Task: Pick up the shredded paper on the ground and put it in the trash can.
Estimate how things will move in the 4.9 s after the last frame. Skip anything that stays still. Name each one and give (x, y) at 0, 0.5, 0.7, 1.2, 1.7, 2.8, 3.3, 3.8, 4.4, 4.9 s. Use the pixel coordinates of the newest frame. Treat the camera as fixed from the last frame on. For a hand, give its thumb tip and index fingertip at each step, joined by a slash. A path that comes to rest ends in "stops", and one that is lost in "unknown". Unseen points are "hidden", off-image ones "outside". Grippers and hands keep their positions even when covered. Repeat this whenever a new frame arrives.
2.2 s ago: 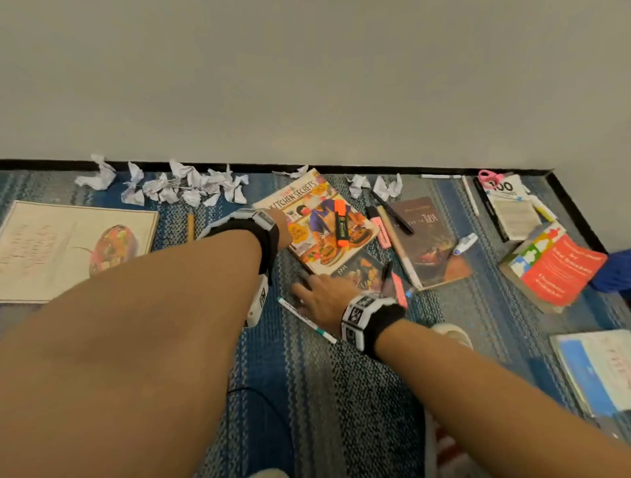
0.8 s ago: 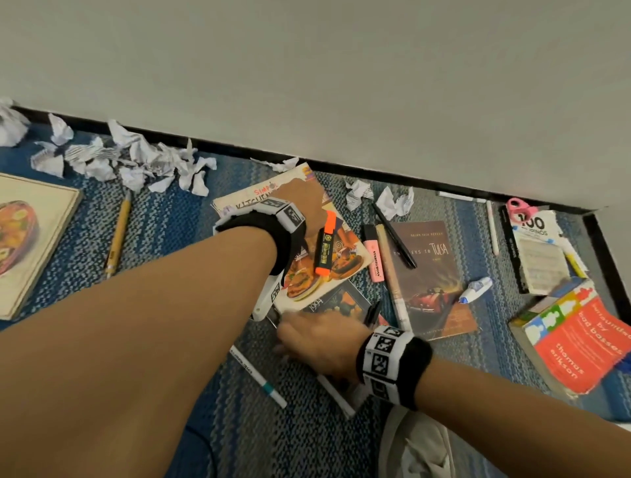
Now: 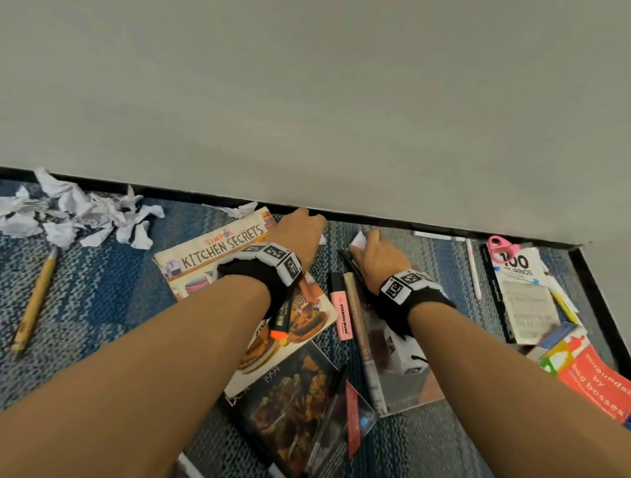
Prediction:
crumpled white paper scraps: (360, 240) (352, 233) (326, 235) (265, 213) (251, 224) (108, 236) (88, 210) (86, 215) (102, 192) (136, 219)
pile of crumpled white paper scraps: (49, 212) (49, 212) (49, 212) (49, 212) (49, 212) (49, 212) outside outside (28, 200) (74, 193)
left hand: (309, 235)/(315, 227) (232, 202)/(229, 212) (245, 225)/(245, 206) (216, 235)/(237, 201) (201, 226)/(199, 225) (76, 215)/(65, 213) outside (16, 179)/outside outside (74, 204)/(65, 186)
right hand: (351, 246)/(368, 241) (356, 226)/(356, 216) (329, 209)/(318, 231) (260, 211)/(258, 216) (226, 237)/(243, 229) (92, 251)/(113, 211) (44, 237)/(122, 183) (63, 219)/(81, 174) (90, 192)/(105, 205) (126, 223)/(148, 225)

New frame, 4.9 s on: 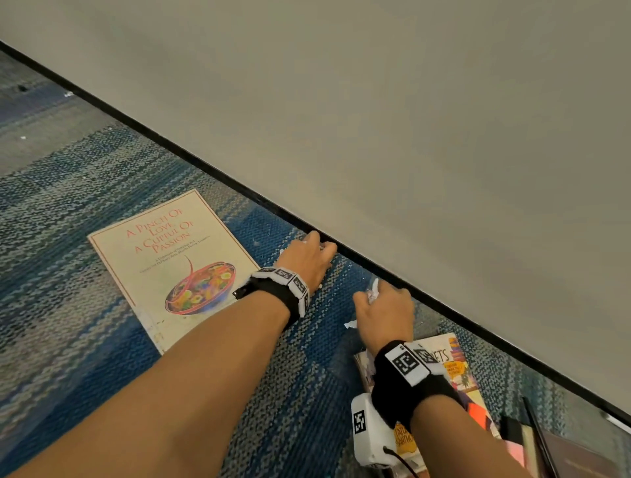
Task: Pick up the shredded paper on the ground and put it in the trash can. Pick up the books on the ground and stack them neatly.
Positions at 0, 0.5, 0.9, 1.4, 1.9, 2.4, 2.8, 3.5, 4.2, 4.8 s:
crumpled white paper scraps: (373, 292) (389, 307) (470, 387) outside hidden hidden hidden hidden hidden hidden
pile of crumpled white paper scraps: (321, 246) (273, 237) (269, 261) (547, 440) hidden hidden hidden hidden hidden hidden
left hand: (326, 258)/(323, 242) (269, 218)/(253, 233) (258, 246)/(246, 267) (558, 430)/(511, 441) unknown
right hand: (362, 290)/(370, 296) (380, 304)/(388, 317) (364, 326)/(375, 325) outside unknown

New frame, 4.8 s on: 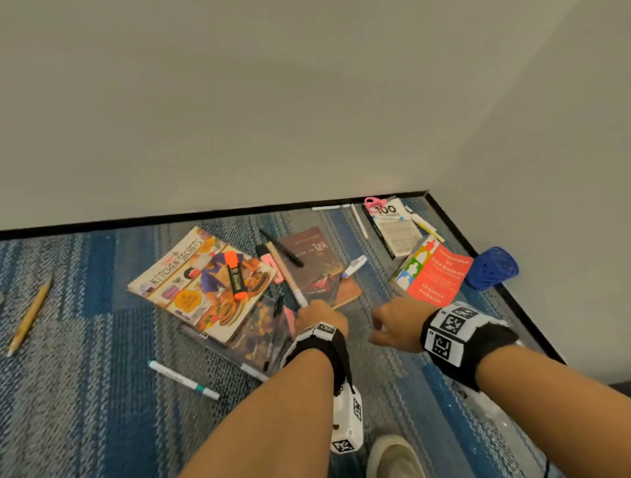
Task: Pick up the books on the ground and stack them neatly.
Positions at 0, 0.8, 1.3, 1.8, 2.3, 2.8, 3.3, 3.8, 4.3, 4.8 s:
Kitchen Secrets cookbook: (204, 282) (206, 282) (208, 282) (210, 281) (204, 230) (265, 259) (403, 269) (421, 338) (411, 433) (411, 433)
cream cookbook, A Pinch of Love: outside outside outside outside (19, 256) (309, 295) (368, 290) (422, 286) (419, 337) (415, 388)
left hand: (330, 314)/(322, 317) (208, 313)/(198, 326) unknown
right hand: (367, 333)/(382, 326) (247, 262)/(256, 274) unknown

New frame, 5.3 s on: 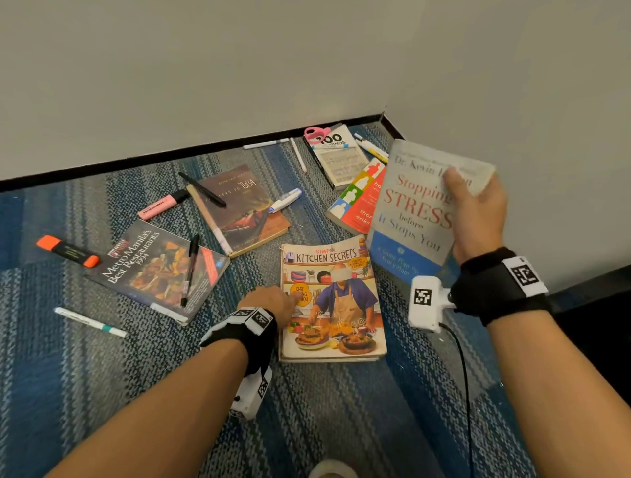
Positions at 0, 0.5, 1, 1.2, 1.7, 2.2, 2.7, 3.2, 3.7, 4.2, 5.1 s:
white and blue Stopping Stress book: (424, 212) (347, 205) (320, 290) (323, 288) (326, 333) stops
brown book, The Keys to Tulsa: (238, 209) (238, 209) (238, 209) (248, 208) (259, 212) (309, 256) (346, 247) (336, 263) (327, 296) stops
Metro Manila's Best Restaurants book: (158, 269) (158, 269) (158, 269) (158, 269) (158, 269) (158, 269) (158, 269) (158, 269) (158, 269) (149, 273) (223, 189)
left hand: (301, 291)/(276, 307) (289, 281)/(267, 295) (239, 223)/(214, 237) (246, 226)/(232, 237) (257, 227)/(248, 222) (294, 284)/(288, 264) (318, 270)/(312, 250) (314, 277)/(303, 269) (298, 297)/(290, 295) (162, 297)/(135, 311) (206, 188)/(208, 186)
right hand: (450, 173)/(458, 169) (370, 151)/(381, 148) (336, 275)/(359, 247) (336, 273)/(357, 244) (322, 230)/(341, 209) (331, 249)/(324, 249) (367, 251)/(364, 239) (362, 268)/(358, 264) (347, 297)/(359, 301) (211, 275)/(220, 253) (373, 211)/(384, 224)

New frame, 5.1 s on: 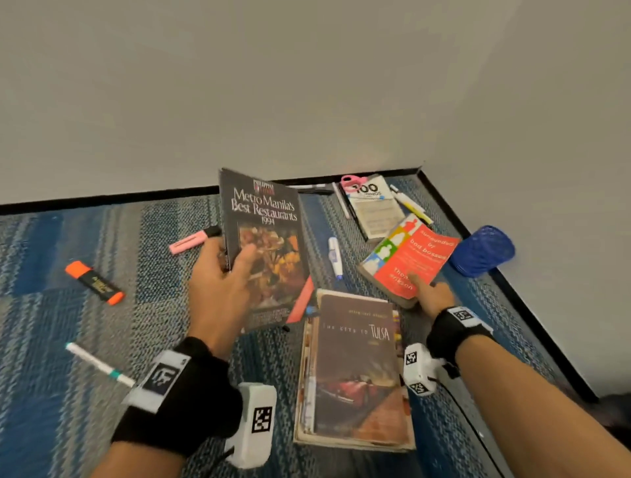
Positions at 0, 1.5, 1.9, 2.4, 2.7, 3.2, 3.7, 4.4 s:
Metro Manila's Best Restaurants book: (266, 248) (347, 383) (358, 412) stops
red book, Surrounded by Bad Bosses: (410, 258) (409, 309) (362, 341) (347, 328) stops
white 100 Filipinos book: (375, 206) (375, 206) (375, 206) (375, 206) (376, 208) (375, 224) (382, 264) (364, 362)
left hand: (248, 244)/(249, 242) (311, 337)/(311, 327) (352, 322)/(320, 300) (330, 317)/(300, 296) (330, 313)/(287, 293) (334, 317)/(298, 299) (326, 305)/(303, 320) (370, 356)/(355, 338)
right hand: (410, 273)/(419, 287) (435, 285)/(414, 293) (377, 341)/(368, 329) (394, 230)/(415, 232) (380, 228)/(415, 233) (393, 239)/(390, 237) (425, 273)/(411, 279) (389, 332)/(368, 345)

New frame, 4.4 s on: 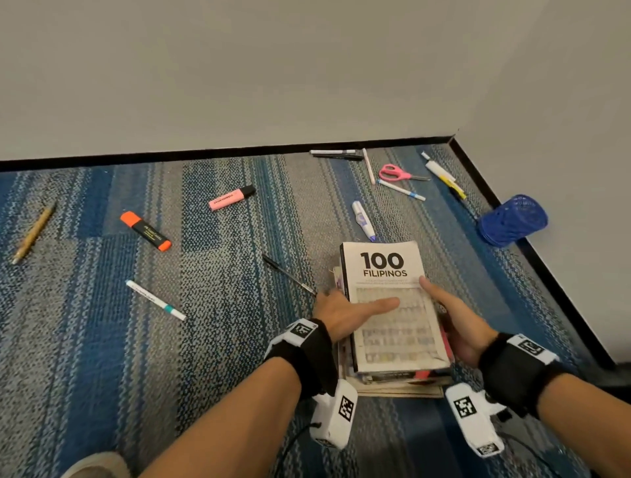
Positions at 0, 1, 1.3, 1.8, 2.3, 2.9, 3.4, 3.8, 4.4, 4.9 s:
Kitchen Secrets cookbook: (396, 390) (433, 242) (430, 237) (455, 75) hidden hidden hidden hidden hidden hidden
cream cookbook, A Pinch of Love: hidden (434, 234) (431, 228) (456, 51) hidden hidden hidden hidden hidden hidden
white and blue Stopping Stress book: hidden (428, 253) (425, 247) (456, 78) hidden hidden hidden hidden hidden hidden
brown book, The Keys to Tulsa: hidden (434, 270) (435, 265) (472, 94) hidden hidden hidden hidden hidden hidden
Metro Manila's Best Restaurants book: (404, 376) (433, 279) (432, 274) (470, 117) hidden hidden hidden hidden hidden hidden
red book, Surrounded by Bad Bosses: (446, 345) (425, 292) (426, 289) (465, 149) hidden hidden hidden hidden hidden hidden
white 100 Filipinos book: (392, 307) (423, 333) (418, 320) (486, 138) hidden hidden hidden hidden hidden hidden
left hand: (399, 302)/(382, 289) (414, 329)/(378, 239) (401, 323)/(373, 244) (441, 179)/(373, 123) unknown
right hand: (417, 284)/(395, 295) (419, 348)/(432, 287) (419, 339)/(426, 283) (475, 206)/(455, 135) unknown

